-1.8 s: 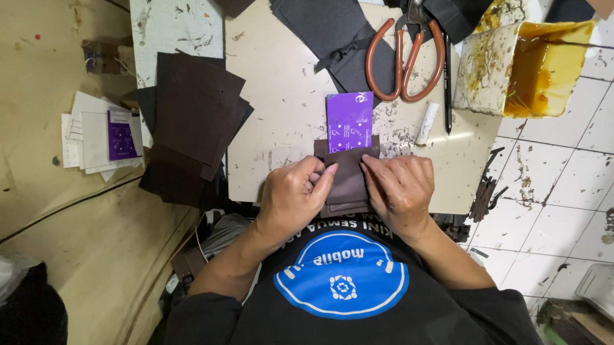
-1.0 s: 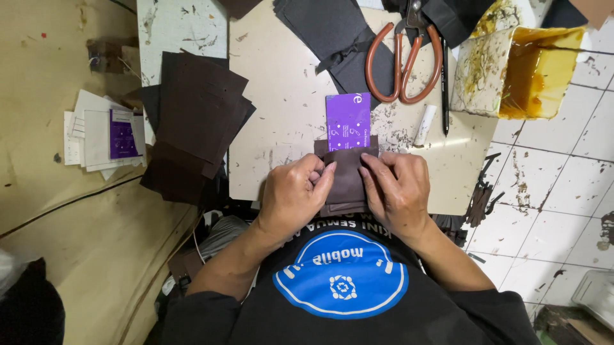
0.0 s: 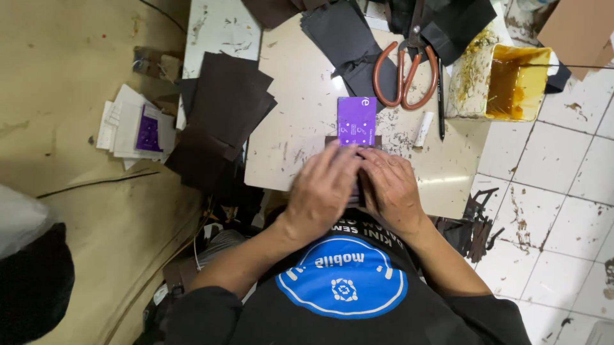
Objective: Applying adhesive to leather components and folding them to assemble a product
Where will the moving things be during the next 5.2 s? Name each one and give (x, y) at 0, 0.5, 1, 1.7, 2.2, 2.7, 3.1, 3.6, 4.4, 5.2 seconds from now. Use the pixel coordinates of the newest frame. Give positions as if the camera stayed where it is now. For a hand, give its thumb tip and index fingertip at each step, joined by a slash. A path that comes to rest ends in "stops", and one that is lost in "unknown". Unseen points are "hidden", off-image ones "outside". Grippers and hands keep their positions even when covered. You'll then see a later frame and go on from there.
left hand: (352, 176)/(358, 161) (318, 187)/(313, 161) (339, 187)/(338, 161) (344, 195)/(342, 163) (343, 195)/(337, 162) (342, 193)/(338, 161) stops
right hand: (360, 174)/(359, 163) (394, 160)/(395, 148) (388, 152)/(412, 124) (365, 153)/(393, 116) (350, 152)/(380, 110) (354, 151)/(380, 112) (355, 150)/(381, 111) (356, 150)/(380, 113) stops

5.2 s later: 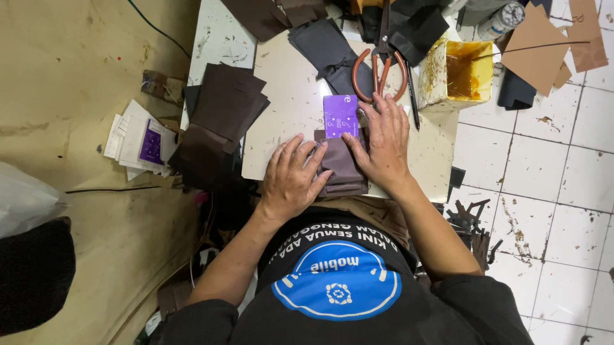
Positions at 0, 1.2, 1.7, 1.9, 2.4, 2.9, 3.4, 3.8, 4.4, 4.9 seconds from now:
folded brown leather piece: (342, 165) (340, 162) (334, 157) (333, 152) (332, 159) stops
left hand: (331, 172)/(326, 144) (340, 175)/(329, 141) (370, 193)/(355, 139) (365, 220)/(358, 162) (351, 232)/(355, 205) (360, 169)/(357, 150) (395, 153)/(385, 153) (409, 151)/(409, 143) (284, 111)/(276, 97) (233, 137)/(223, 118)
right hand: (342, 135)/(360, 104) (359, 134)/(375, 98) (359, 135)/(367, 95) (356, 134)/(365, 95) (320, 130)/(324, 96) (334, 175)/(311, 132) (509, 122)/(438, 82) (515, 114)/(432, 80) (338, 140)/(344, 94) (267, 176)/(260, 119)

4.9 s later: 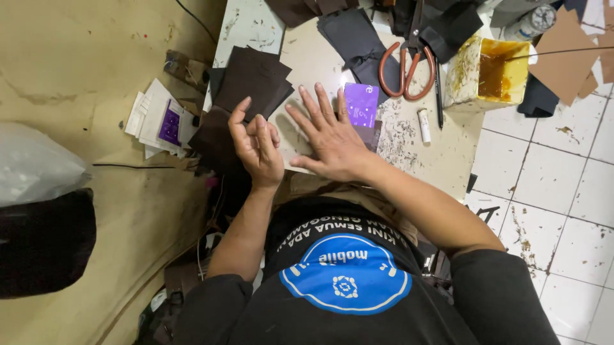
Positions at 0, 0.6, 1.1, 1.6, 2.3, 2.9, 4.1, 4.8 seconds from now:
purple card: (361, 107) (361, 107) (343, 120) (355, 129) (364, 140) (400, 106) (385, 115) (385, 115)
folded brown leather piece: (366, 141) (366, 141) (353, 166) (379, 175) (362, 179) (362, 181) (359, 170) (366, 170)
left hand: (259, 121)/(250, 101) (292, 120)/(285, 104) (302, 130)/(297, 116) (343, 157)/(313, 124) (372, 178)/(363, 151) (366, 174)/(365, 168) (358, 165)/(356, 157) (350, 160)/(348, 150)
right hand: (289, 163)/(285, 105) (436, 102)/(361, 69) (362, 156)/(342, 101) (453, 107)/(406, 85) (384, 134)/(394, 102) (433, 96)/(447, 77) (372, 165)/(377, 132) (381, 155)/(378, 139)

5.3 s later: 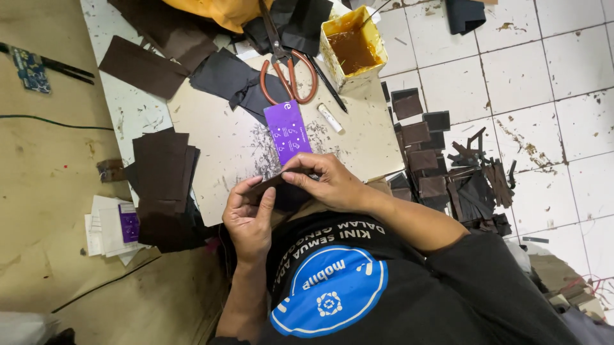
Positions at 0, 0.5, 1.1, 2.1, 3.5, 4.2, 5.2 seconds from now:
purple card: (289, 132) (289, 132) (289, 132) (289, 132) (279, 139) (272, 146) (271, 139)
folded brown leather piece: (282, 190) (285, 187) (281, 185) (293, 175) (191, 89) (181, 42) (181, 42)
left hand: (270, 191)/(259, 178) (276, 188)/(269, 181) (267, 181)/(262, 176) (267, 185)/(261, 175) (167, 105)/(159, 105) (208, 69)/(204, 58) (185, 68)/(212, 93)
right hand: (284, 175)/(278, 173) (281, 175)/(276, 170) (281, 173)/(276, 169) (294, 157)/(289, 154) (283, 154)/(271, 133) (254, 168)/(236, 151) (200, 213)/(181, 183)

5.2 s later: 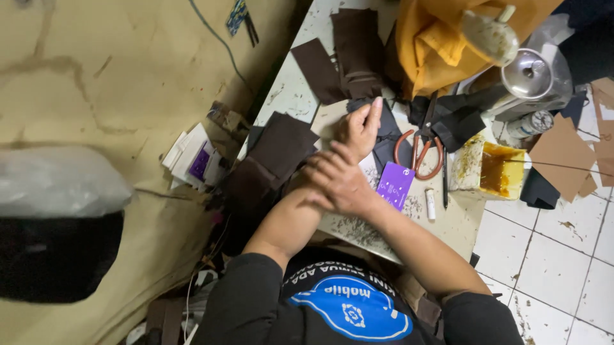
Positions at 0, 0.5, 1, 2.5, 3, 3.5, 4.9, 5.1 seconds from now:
purple card: (393, 188) (385, 191) (400, 207) (412, 221) (407, 212) (396, 212) stops
long brown leather piece: (267, 161) (267, 161) (271, 156) (353, 207) (348, 204) stops
white glue applicator stick: (430, 204) (430, 204) (430, 204) (430, 204) (430, 204) (434, 203) (529, 173) (517, 183)
left hand: (380, 101)/(374, 126) (301, 153)/(295, 146) (296, 164)/(276, 143) (377, 204)/(384, 196) (372, 201)/(379, 191) (370, 203)/(376, 181) (369, 227)/(367, 185) (371, 227)/(369, 188)
right hand: (304, 201)/(303, 169) (375, 199)/(400, 164) (397, 203)/(414, 179) (417, 220)/(426, 204) (437, 211)/(440, 190) (421, 207)/(434, 196) (533, 173)/(531, 160) (528, 178)/(522, 166)

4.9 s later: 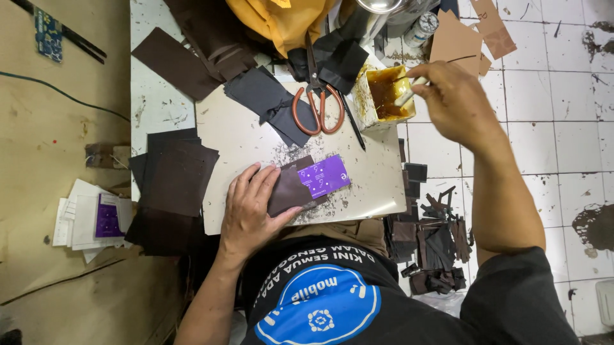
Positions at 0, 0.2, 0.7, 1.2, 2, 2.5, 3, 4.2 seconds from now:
white glue applicator stick: (410, 92) (403, 106) (301, 161) (288, 165) (352, 147) (358, 143) (348, 146) (332, 161)
left hand: (299, 208)/(277, 169) (300, 207)/(278, 172) (294, 209)/(277, 177) (292, 207)/(276, 176) (289, 201)/(268, 166) (239, 192)/(228, 179) (290, 194)/(278, 174) (294, 195)/(280, 175)
right hand: (415, 89)/(409, 77) (411, 96)/(403, 86) (303, 159)/(294, 147) (288, 159)/(280, 152) (364, 142)/(362, 118) (368, 136)/(367, 120) (355, 142)/(355, 130) (338, 155)/(337, 145)

